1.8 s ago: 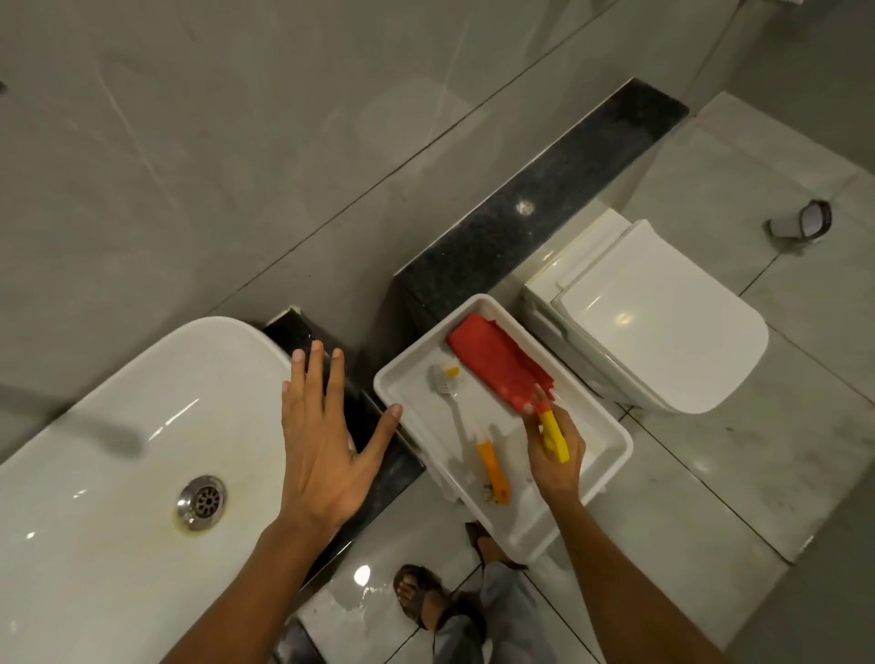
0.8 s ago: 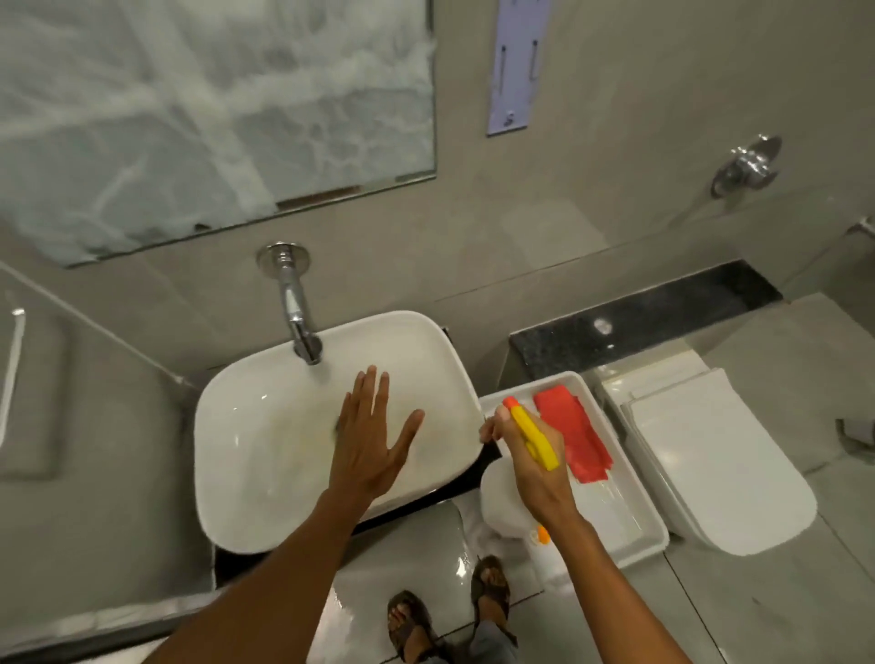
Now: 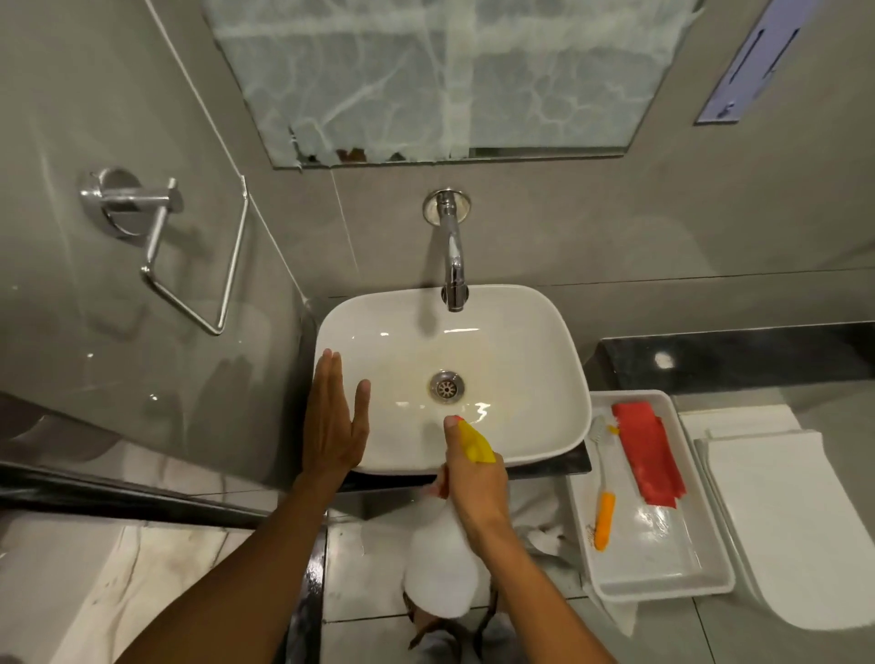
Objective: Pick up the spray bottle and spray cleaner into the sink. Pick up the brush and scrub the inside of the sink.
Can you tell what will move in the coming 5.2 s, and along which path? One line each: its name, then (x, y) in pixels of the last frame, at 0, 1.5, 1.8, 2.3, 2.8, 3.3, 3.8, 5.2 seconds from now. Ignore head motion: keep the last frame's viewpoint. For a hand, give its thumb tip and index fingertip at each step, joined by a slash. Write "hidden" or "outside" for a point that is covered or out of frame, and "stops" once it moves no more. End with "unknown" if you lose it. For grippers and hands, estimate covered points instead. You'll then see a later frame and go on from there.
spray bottle with yellow and red trigger: (447, 534) (488, 468) (503, 513) (458, 549) (604, 504) (727, 508) (688, 518) (675, 528)
white scrub brush with orange handle: (603, 486) (603, 486) (603, 486) (603, 486) (603, 486) (603, 486) (603, 486) (650, 458)
left hand: (363, 386)/(338, 354) (344, 385)/(313, 367) (345, 384)/(315, 367) (347, 385)/(317, 367) (490, 380)/(461, 352) (626, 407)/(594, 358) (624, 399)/(594, 350) (621, 400)/(590, 354)
right hand: (455, 419)/(439, 454) (517, 375)/(489, 406) (516, 406)/(496, 440) (456, 433)/(440, 479) (629, 414)/(600, 445) (722, 474)/(716, 484) (676, 494)/(671, 506) (618, 494)/(619, 499)

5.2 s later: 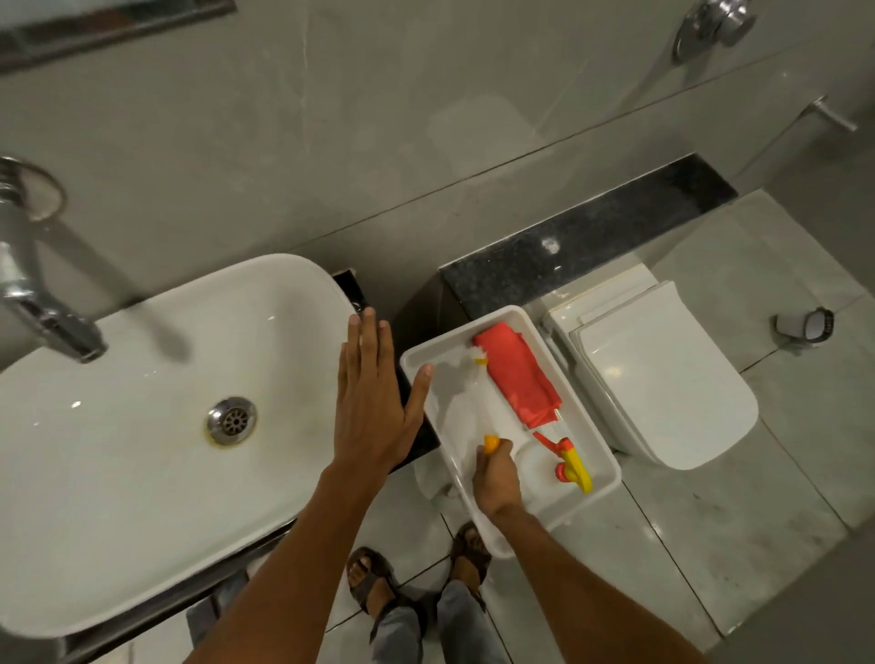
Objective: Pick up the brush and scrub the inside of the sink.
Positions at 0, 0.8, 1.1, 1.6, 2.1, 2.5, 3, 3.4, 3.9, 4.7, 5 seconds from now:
white scrub brush with orange handle: (483, 418) (170, 524) (170, 466) (232, 525) (291, 397) (251, 429) (129, 514) (149, 382) (304, 468) (270, 380) (258, 406)
left hand: (426, 366)/(379, 318) (24, 494)/outside outside (3, 495)/outside (2, 491)/outside outside outside outside outside outside (10, 477)/outside
right hand: (484, 448)/(489, 450) (194, 540)/(219, 560) (187, 487)/(213, 459) (246, 572)/(260, 523) (311, 433)/(325, 406) (266, 479)/(275, 446) (152, 550)/(170, 496) (162, 393)/(191, 381) (308, 485)/(339, 444) (286, 419)/(308, 379) (260, 426)/(307, 432)

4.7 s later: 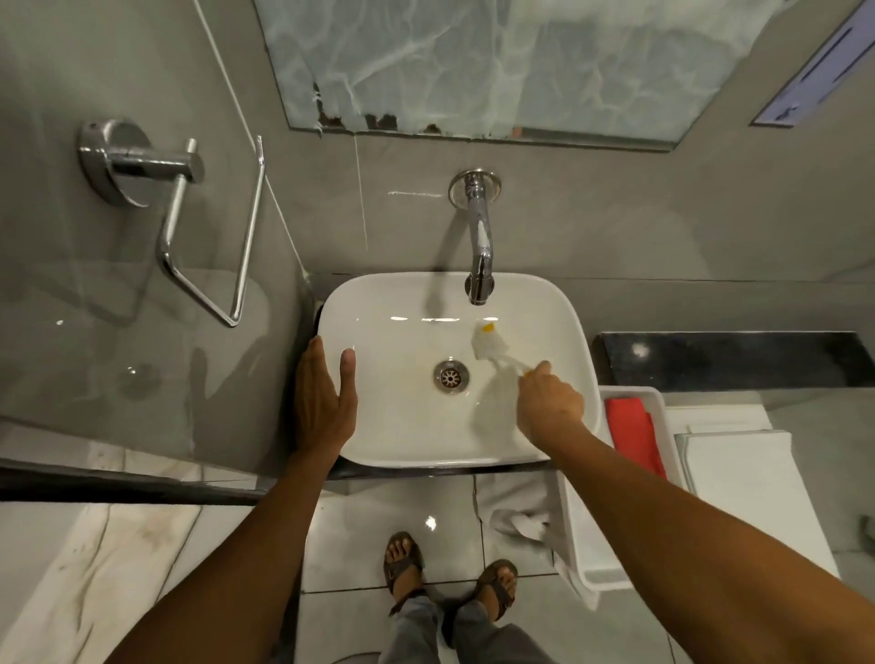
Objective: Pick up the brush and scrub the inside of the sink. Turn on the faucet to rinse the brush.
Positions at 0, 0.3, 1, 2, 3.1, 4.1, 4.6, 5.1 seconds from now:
white scrub brush with orange handle: (514, 363) (501, 376) (495, 382) (496, 387) (490, 400) (505, 425) (505, 414) (489, 394)
left hand: (348, 357)/(317, 339) (376, 351)/(344, 328) (498, 281)/(469, 301) (499, 281)/(477, 286) (490, 292)/(465, 282) (489, 291)/(481, 283) stops
right hand: (527, 394)/(545, 374) (512, 391)/(527, 410) (500, 404)/(506, 421) (494, 410)/(503, 423) (492, 420)/(495, 439) (511, 428)/(514, 458) (521, 421)/(509, 454) (499, 408)/(504, 428)

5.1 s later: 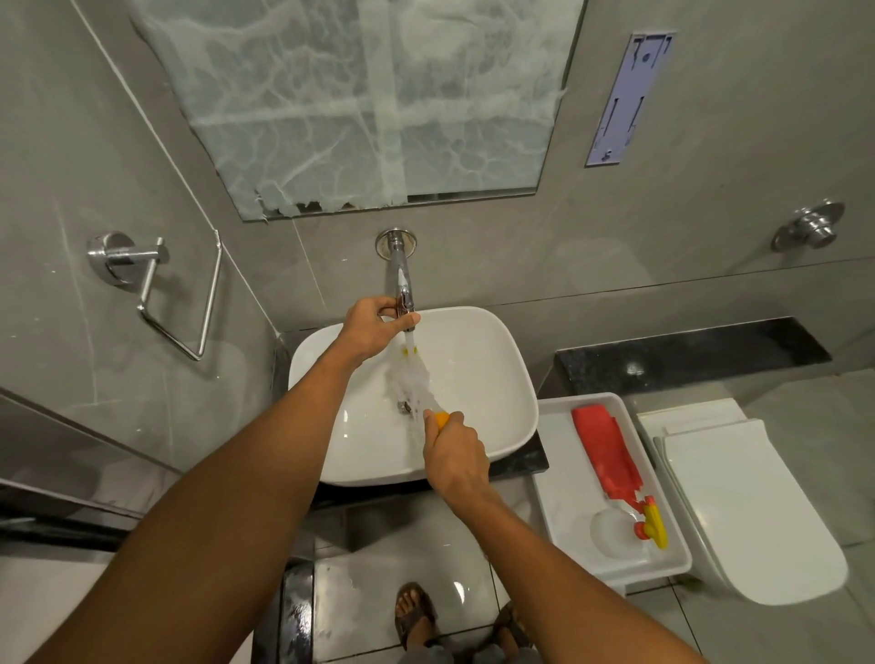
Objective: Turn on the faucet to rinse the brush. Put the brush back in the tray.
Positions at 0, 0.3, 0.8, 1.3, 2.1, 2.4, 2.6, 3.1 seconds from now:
white scrub brush with orange handle: (427, 401) (433, 405) (440, 412) (435, 401) (439, 393) (479, 382) (531, 377) (591, 433)
left hand: (417, 316)/(408, 314) (418, 316)/(408, 314) (418, 315)/(409, 313) (419, 317)/(407, 313) (427, 311)/(396, 316) (436, 326)/(417, 365) (477, 342)/(463, 380) (574, 408)/(535, 362)
right hand: (433, 410)/(446, 430) (437, 412)/(442, 440) (452, 415)/(446, 440) (439, 411)/(455, 431) (443, 406)/(458, 426) (482, 393)/(490, 417) (538, 389)/(537, 414) (594, 448)/(592, 468)

